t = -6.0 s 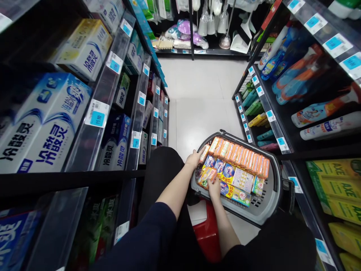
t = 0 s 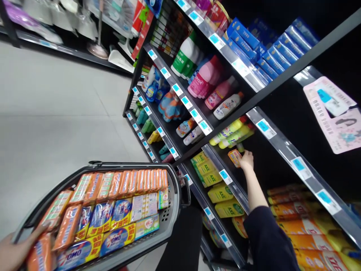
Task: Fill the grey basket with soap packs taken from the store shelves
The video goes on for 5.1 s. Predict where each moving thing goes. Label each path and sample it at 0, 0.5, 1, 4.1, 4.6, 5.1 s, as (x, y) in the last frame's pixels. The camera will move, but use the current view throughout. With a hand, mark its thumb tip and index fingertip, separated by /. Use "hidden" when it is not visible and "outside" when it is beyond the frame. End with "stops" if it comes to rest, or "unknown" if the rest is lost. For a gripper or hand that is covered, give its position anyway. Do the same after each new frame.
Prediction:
orange soap pack: (235, 158) (235, 159) (200, 236) hidden hidden (84, 234)
right hand: (238, 156)/(243, 152) (237, 163)/(238, 158) (199, 218)/(189, 220) outside outside unknown

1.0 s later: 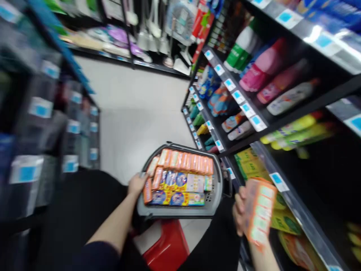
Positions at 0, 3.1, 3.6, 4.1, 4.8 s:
orange soap pack: (259, 212) hidden hidden (164, 183) (164, 183)
green, yellow and blue soap multipack: hidden outside outside outside (185, 221)
right hand: (251, 200)/(240, 199) outside unknown

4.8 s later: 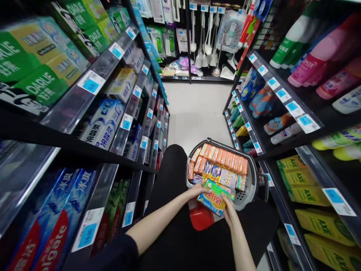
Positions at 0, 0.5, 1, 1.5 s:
green, yellow and blue soap multipack: (214, 197) (216, 192) (215, 199) (209, 174)
right hand: (222, 194)/(220, 188) (224, 201)/(222, 191) (220, 204)/(217, 199) (213, 175)/(214, 175)

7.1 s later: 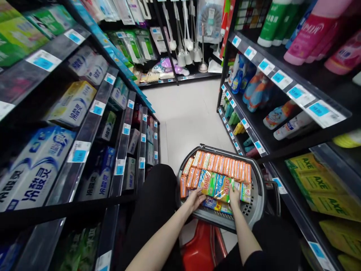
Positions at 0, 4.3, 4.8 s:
green, yellow and blue soap multipack: hidden (267, 217) (242, 192)
left hand: (202, 188)/(204, 189) (196, 232)/(196, 222) (190, 235)/(190, 225)
right hand: (230, 182)/(229, 186) (298, 237)/(291, 229) (248, 194)/(246, 195)

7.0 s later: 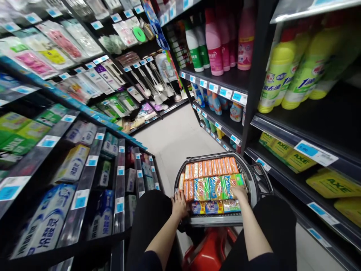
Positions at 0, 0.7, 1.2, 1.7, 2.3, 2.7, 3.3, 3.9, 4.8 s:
orange soap pack: (179, 197) (175, 210) (207, 221) (246, 176) (247, 177) (246, 181) stops
left hand: (187, 213)/(182, 193) (176, 221)/(169, 199) (208, 247)/(199, 199) (182, 223)/(183, 206) (147, 243)/(138, 232) (241, 196)/(242, 184) (241, 197)/(240, 181) (239, 197)/(231, 179) (204, 190)/(193, 181)
right hand: (228, 186)/(243, 182) (234, 186)/(242, 187) (220, 197)/(219, 197) (248, 177)/(250, 175) (247, 180)/(251, 175) (246, 181)/(250, 170) (240, 184)/(247, 173) (252, 188)/(247, 177) (251, 189)/(246, 176)

